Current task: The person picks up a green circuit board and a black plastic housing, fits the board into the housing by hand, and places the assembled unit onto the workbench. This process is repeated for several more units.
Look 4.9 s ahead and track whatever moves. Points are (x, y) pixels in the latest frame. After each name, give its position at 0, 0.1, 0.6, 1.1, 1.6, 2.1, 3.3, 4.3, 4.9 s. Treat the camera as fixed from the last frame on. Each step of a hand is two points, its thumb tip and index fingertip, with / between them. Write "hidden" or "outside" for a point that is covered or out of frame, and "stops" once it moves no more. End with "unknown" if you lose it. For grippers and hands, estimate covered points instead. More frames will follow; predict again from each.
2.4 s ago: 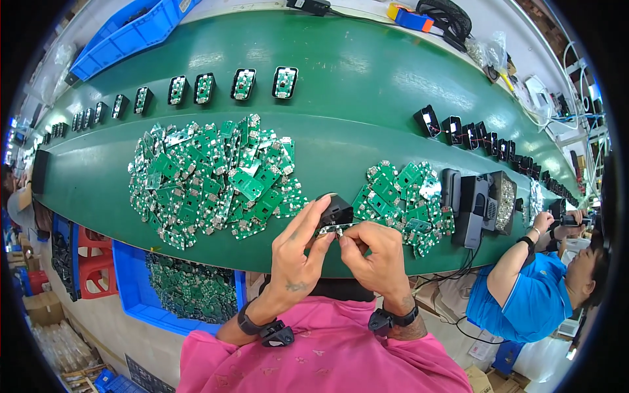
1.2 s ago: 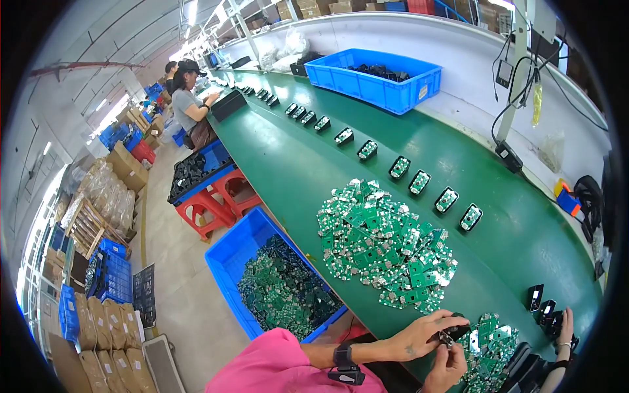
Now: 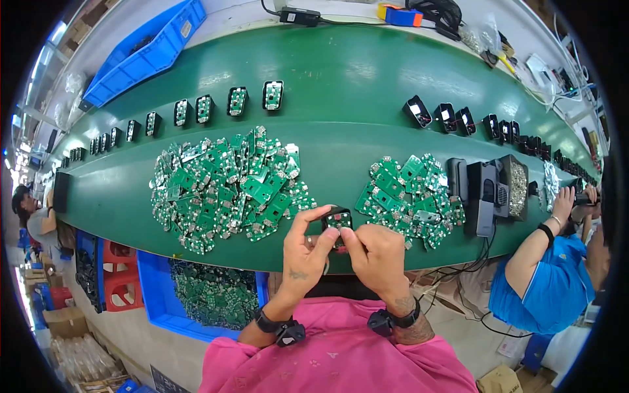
black plastic housing: (337, 226) (335, 226) (338, 226) (317, 128) (277, 97) stops
green circuit board: (338, 224) (335, 225) (338, 225) (318, 127) (276, 96) stops
black plastic housing: (417, 111) (417, 111) (417, 111) (417, 111) (381, 156) (327, 220) (299, 209) (305, 214) (302, 209)
left hand: (332, 232)/(328, 207) (330, 228)/(325, 209) (331, 228)/(329, 211) (325, 230)/(312, 210) (332, 235)/(332, 229) (352, 238)/(334, 205) (334, 236)/(335, 231) (335, 239)/(321, 205) (334, 239)/(315, 199)
right hand: (346, 232)/(357, 245) (347, 231)/(356, 238) (344, 229)/(340, 204) (321, 131)/(321, 113) (372, 107)/(383, 86) (343, 237)/(353, 198) (361, 227)/(356, 213) (356, 225)/(357, 212) (351, 229)/(352, 225)

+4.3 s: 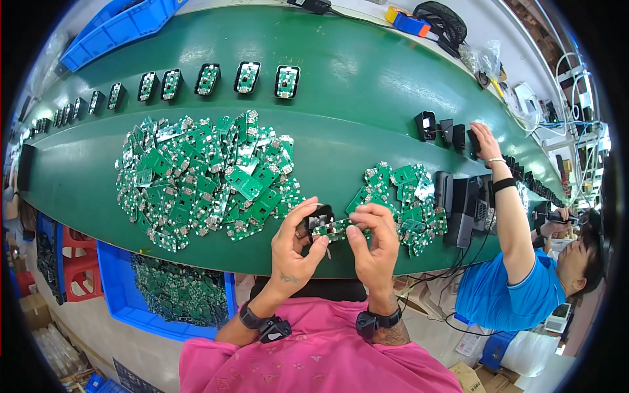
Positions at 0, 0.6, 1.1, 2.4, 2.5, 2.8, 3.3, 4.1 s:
black plastic housing: (318, 222) (317, 216) (325, 222) (321, 213) (321, 213) (330, 215) (333, 219) (335, 232)
left hand: (324, 242)/(313, 205) (323, 242)/(308, 199) (327, 241)/(317, 205) (321, 232)/(311, 203) (321, 232)/(311, 203) (327, 235)/(326, 206) (327, 239)/(330, 212) (312, 238)/(297, 196)
right hand: (347, 229)/(350, 216) (340, 232)/(341, 228) (326, 240)/(327, 229) (336, 237)/(339, 236) (337, 237)/(339, 236) (343, 236)/(346, 235) (340, 239)/(345, 239) (331, 235)/(333, 230)

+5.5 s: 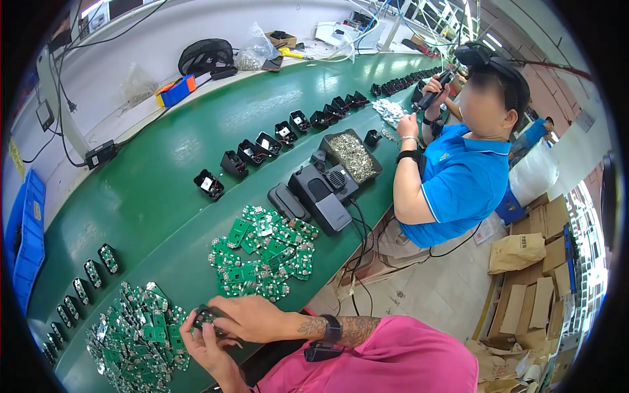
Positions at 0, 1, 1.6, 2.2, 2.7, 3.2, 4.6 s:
black plastic housing: (208, 321) (118, 249) (109, 264) stops
green circuit board: (206, 318) (117, 247) (108, 263) stops
black plastic housing: (208, 184) (208, 184) (198, 193) (184, 244) (198, 337) (209, 338) (232, 331)
green circuit board: hidden (245, 309) (245, 309) (245, 309) (245, 309) (264, 328) (250, 326)
left hand: (205, 323)/(194, 312) (218, 324)/(209, 316) (217, 324)/(205, 315) (214, 327)/(193, 316) (225, 339)/(206, 322) (222, 337)/(231, 331) (259, 340)/(228, 304)
right hand: (218, 320)/(219, 312) (137, 224)/(138, 211) (215, 184)/(203, 174) (186, 233)/(185, 228) (260, 311)/(237, 291) (274, 328)/(268, 327) (266, 317)/(258, 320)

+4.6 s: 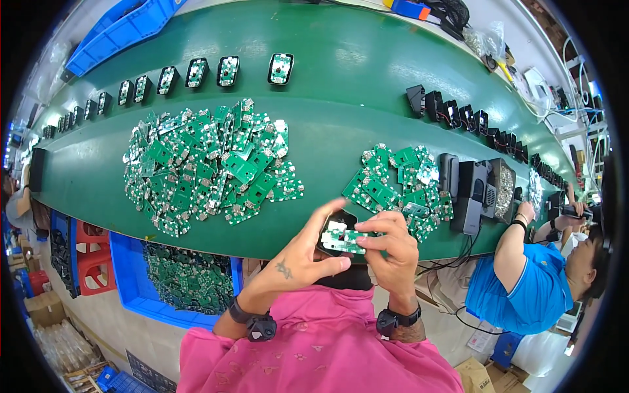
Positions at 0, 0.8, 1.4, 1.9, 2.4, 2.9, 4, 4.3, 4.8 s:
black plastic housing: (337, 232) (338, 214) (345, 218) (344, 218) (337, 222) (336, 216) (331, 224) (337, 225) (334, 215)
green circuit board: (344, 240) (342, 225) (346, 234) (346, 233) (337, 230) (339, 228) (344, 222) (349, 224) (341, 230)
left hand: (346, 259)/(345, 204) (329, 236)/(328, 194) (332, 244)/(347, 204) (331, 244)/(348, 205) (326, 241)/(328, 195) (326, 239)/(334, 200) (336, 238)/(337, 201) (342, 240)/(343, 202) (331, 225)/(336, 195)
right hand: (364, 244)/(360, 242) (356, 233)/(361, 232) (351, 246)/(356, 247) (351, 245)/(353, 245) (350, 240)/(351, 242) (342, 239)/(346, 240) (347, 226)/(353, 218) (364, 218)/(363, 215) (345, 226)/(345, 231)

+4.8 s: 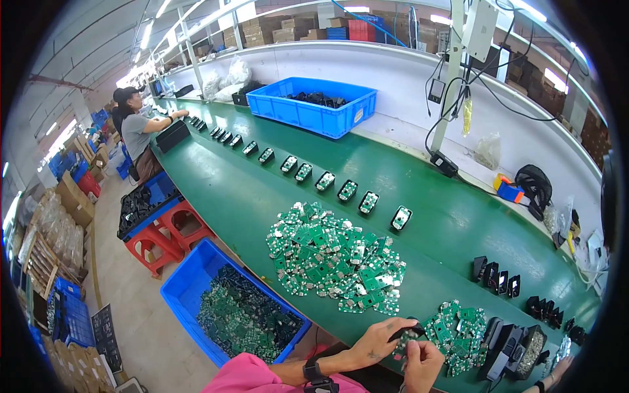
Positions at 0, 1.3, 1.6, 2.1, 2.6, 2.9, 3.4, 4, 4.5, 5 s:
black plastic housing: (407, 334) (399, 334) (407, 331) (404, 325) (398, 325) (399, 324) (399, 312) (425, 227) stops
green circuit board: (408, 344) (398, 334) (405, 331) (404, 326) (398, 325) (399, 323) (400, 310) (425, 226) stops
black plastic housing: (479, 268) (479, 268) (479, 268) (479, 268) (479, 268) (479, 268) (479, 268) (479, 268) (465, 267) (421, 307)
left hand: (401, 341)/(416, 321) (385, 335)/(397, 316) (383, 332)/(402, 314) (381, 335)/(395, 314) (386, 323)/(391, 313) (387, 321)/(392, 313) (388, 310)/(394, 299) (385, 329)/(389, 323) (399, 325)/(398, 302) (400, 333)/(408, 317)
right hand: (413, 342)/(410, 346) (392, 344)/(393, 350) (396, 340)/(392, 348) (392, 339)/(389, 349) (393, 334)/(403, 321) (391, 332)/(404, 311) (398, 315)/(403, 301) (435, 242)/(449, 216) (450, 276)/(461, 258) (434, 345)/(448, 332)

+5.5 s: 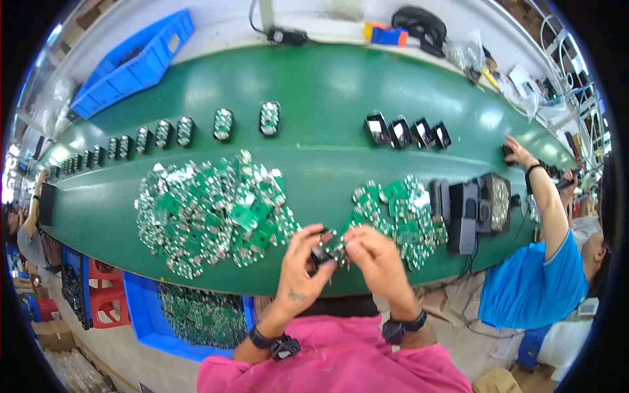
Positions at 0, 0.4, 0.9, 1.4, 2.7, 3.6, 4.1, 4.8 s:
black plastic housing: (320, 251) (313, 262) (326, 274) (336, 263) (367, 264) (361, 260) (344, 255) (325, 253)
green circuit board: (339, 248) (365, 250) (332, 265) (332, 255) (350, 263) (351, 253) (340, 254) (330, 250)
left hand: (330, 264)/(327, 236) (325, 259)/(333, 256) (322, 272)/(332, 258) (329, 265)/(328, 232) (337, 273)/(350, 248) (342, 264)/(346, 232) (324, 252)/(334, 220) (324, 252)/(325, 232)
right hand: (353, 246)/(349, 253) (363, 235)/(356, 234) (343, 261)/(339, 254) (343, 255)/(341, 244) (354, 274)/(359, 273) (359, 254)/(356, 264) (346, 256)/(349, 259) (332, 248)/(332, 222)

